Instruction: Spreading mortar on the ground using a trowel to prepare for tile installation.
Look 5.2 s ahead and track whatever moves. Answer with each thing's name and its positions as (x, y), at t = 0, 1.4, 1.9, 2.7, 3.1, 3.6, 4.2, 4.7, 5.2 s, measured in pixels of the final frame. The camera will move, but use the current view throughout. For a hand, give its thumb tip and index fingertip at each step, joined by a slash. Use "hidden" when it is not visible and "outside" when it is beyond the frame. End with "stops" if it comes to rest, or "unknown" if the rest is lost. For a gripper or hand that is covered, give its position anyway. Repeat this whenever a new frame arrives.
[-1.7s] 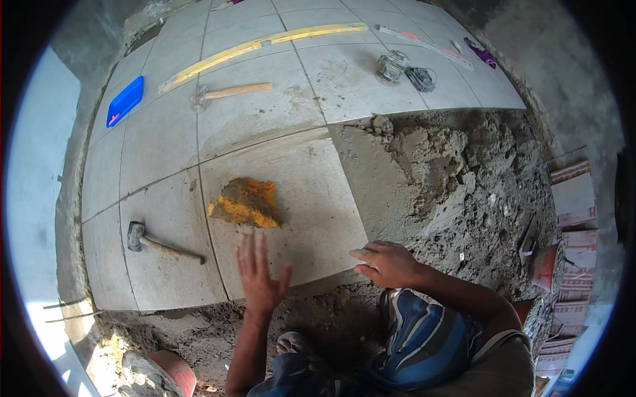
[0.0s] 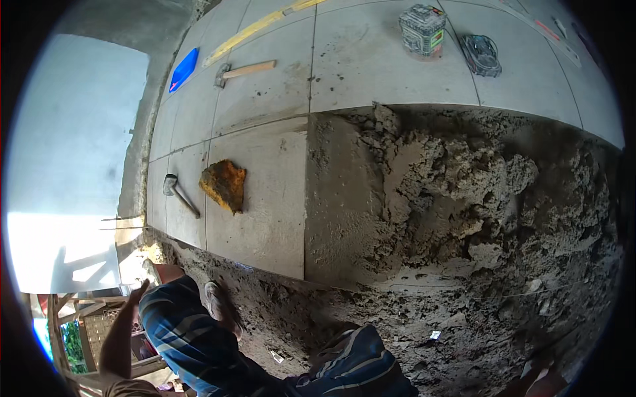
rectangular steel trowel: hidden (282, 174) (271, 235) (303, 221) (320, 194) (316, 172) (373, 192) (291, 233) (300, 228)
left hand: (156, 279)/(153, 275) (288, 223)/(290, 165) (288, 222)/(290, 163) unknown
right hand: (548, 311)/(553, 311) (303, 150)/(317, 167) (299, 221)/(320, 233) (334, 225)/(352, 231) (345, 195)/(370, 195) (342, 175)/(370, 173) (382, 200)/(415, 202) (326, 237)/(342, 243) (332, 231)/(353, 236)

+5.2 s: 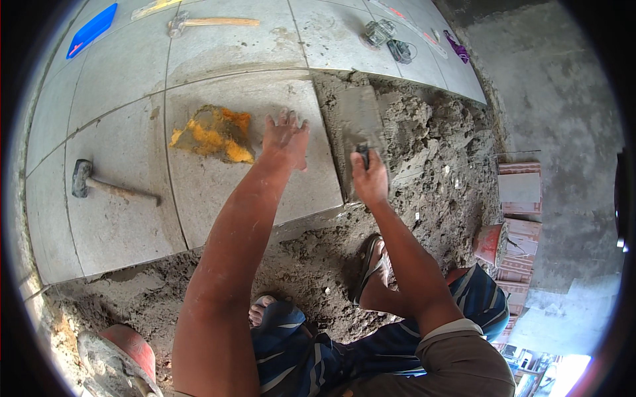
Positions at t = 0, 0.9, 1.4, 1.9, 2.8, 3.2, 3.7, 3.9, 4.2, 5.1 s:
rectangular steel trowel: (363, 142) (434, 147) (398, 123) (410, 103) (434, 131) (434, 132) (389, 170) (413, 164) (441, 153) (430, 131)
left hand: (301, 170)/(306, 120) (330, 172)/(323, 133) (328, 151)/(317, 116) (331, 145)/(318, 110) (328, 148)/(315, 111) (286, 172)/(270, 134) (400, 226)/(378, 186) (389, 258)/(364, 214) (375, 286)/(341, 246) (353, 260)/(319, 219)
right hand: (355, 154)/(362, 157) (438, 139)/(438, 146) (403, 114)/(401, 122) (411, 108)/(413, 107) (436, 123)/(438, 124) (439, 133)/(439, 134) (403, 167)/(393, 181) (426, 157)/(415, 167) (448, 144)/(441, 157) (438, 127)/(431, 135)

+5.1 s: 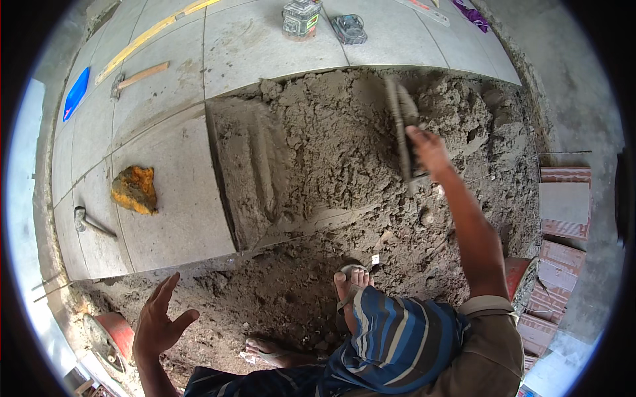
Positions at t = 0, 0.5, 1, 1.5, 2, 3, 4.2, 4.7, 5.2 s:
rectangular steel trowel: (401, 134) (433, 122) (389, 125) (329, 133) (306, 176) (324, 130) (364, 111) (371, 139) (411, 178)
left hand: (198, 318)/(175, 275) (204, 319)/(179, 272) (203, 360)/(165, 313) (215, 380)/(180, 338) (225, 365)/(198, 324) (218, 363)/(194, 317) (213, 363)/(196, 320) (213, 379)/(193, 335) (218, 385)/(192, 341)
right hand: (408, 128)/(410, 139) (438, 111)/(444, 129) (401, 111)/(403, 120) (324, 124)/(332, 126) (318, 189)/(322, 170) (327, 141)/(332, 127) (367, 121)/(376, 112) (378, 142)/(386, 139) (411, 175)/(419, 170)

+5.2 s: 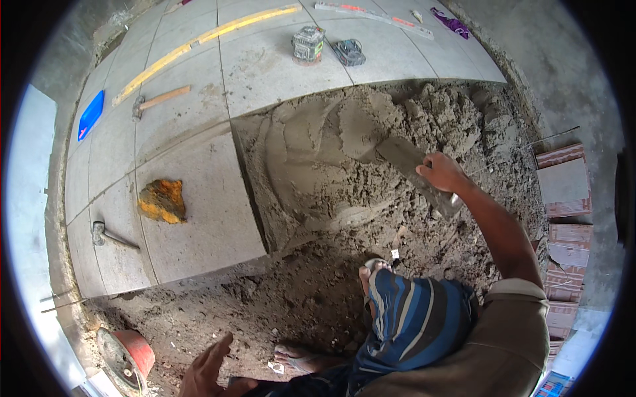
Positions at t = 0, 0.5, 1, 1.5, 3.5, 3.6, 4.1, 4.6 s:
rectangular steel trowel: (418, 176) (319, 201) (383, 167) (441, 128) (462, 174) (464, 173) (487, 117) (399, 237)
left hand: (255, 381)/(228, 336) (249, 349)/(237, 305) (244, 329)/(231, 288) (242, 332)/(231, 292) (233, 339)/(221, 306) (234, 341)/(222, 309) (234, 364)/(214, 329) (238, 381)/(220, 344)
right hand: (418, 172)/(425, 168) (321, 195)/(324, 206) (389, 159)/(393, 170) (450, 122)/(446, 134) (475, 167)/(466, 178) (476, 169)/(467, 178) (499, 117)/(487, 123) (410, 249)/(418, 240)

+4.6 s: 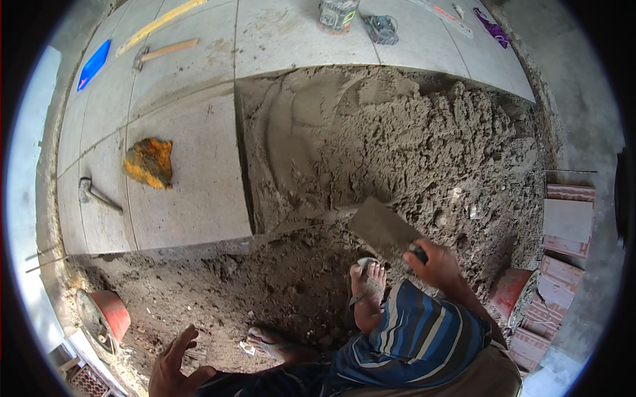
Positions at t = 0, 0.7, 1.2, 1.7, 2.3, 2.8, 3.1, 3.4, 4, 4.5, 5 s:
rectangular steel trowel: (397, 241) (354, 208) (398, 135) (351, 205) (335, 163) (311, 148) (346, 106) (366, 122) (303, 117) (316, 135) (334, 104)
left hand: (207, 368)/(192, 328) (211, 363)/(196, 318) (216, 365)/(197, 321) (227, 359)/(197, 305) (220, 375)/(192, 320) (214, 367)/(193, 318) (211, 359)/(189, 310) (213, 370)/(195, 324) (215, 372)/(195, 326) (218, 379)/(193, 331) (212, 368)/(191, 321)
right hand: (407, 256)/(416, 248) (363, 224)/(372, 214) (400, 127)/(408, 126) (358, 210)/(361, 201) (341, 185)/(350, 174) (313, 160)/(316, 145) (345, 115)/(351, 107) (366, 116)/(374, 119) (303, 125)/(309, 115) (318, 132)/(322, 123) (334, 114)/(341, 104)

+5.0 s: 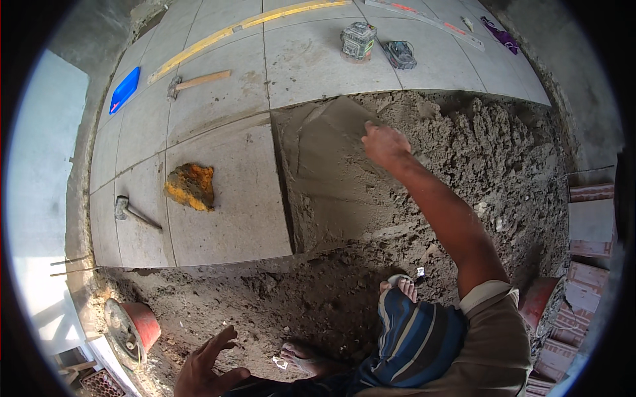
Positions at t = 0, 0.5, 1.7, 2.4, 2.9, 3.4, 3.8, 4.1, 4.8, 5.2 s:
rectangular steel trowel: (365, 129) (339, 145) (399, 137) (370, 153) (368, 147) (363, 162) (379, 177) (402, 157) (367, 203) (360, 256)
left hand: (249, 374)/(232, 330) (257, 391)/(239, 346) (248, 376)/(230, 334) (253, 379)/(238, 335) (260, 387)/(238, 339) (260, 380)/(237, 335) (259, 382)/(230, 339) (255, 388)/(228, 345) (256, 385)/(229, 336) (263, 383)/(238, 332)
right hand: (366, 139)/(371, 129) (336, 148)/(348, 142) (409, 121)/(406, 135) (375, 137)/(369, 144) (374, 131)/(370, 145) (362, 142)/(367, 150) (375, 156)/(381, 157) (408, 152)/(415, 152) (372, 204)/(379, 192) (368, 263)/(372, 252)

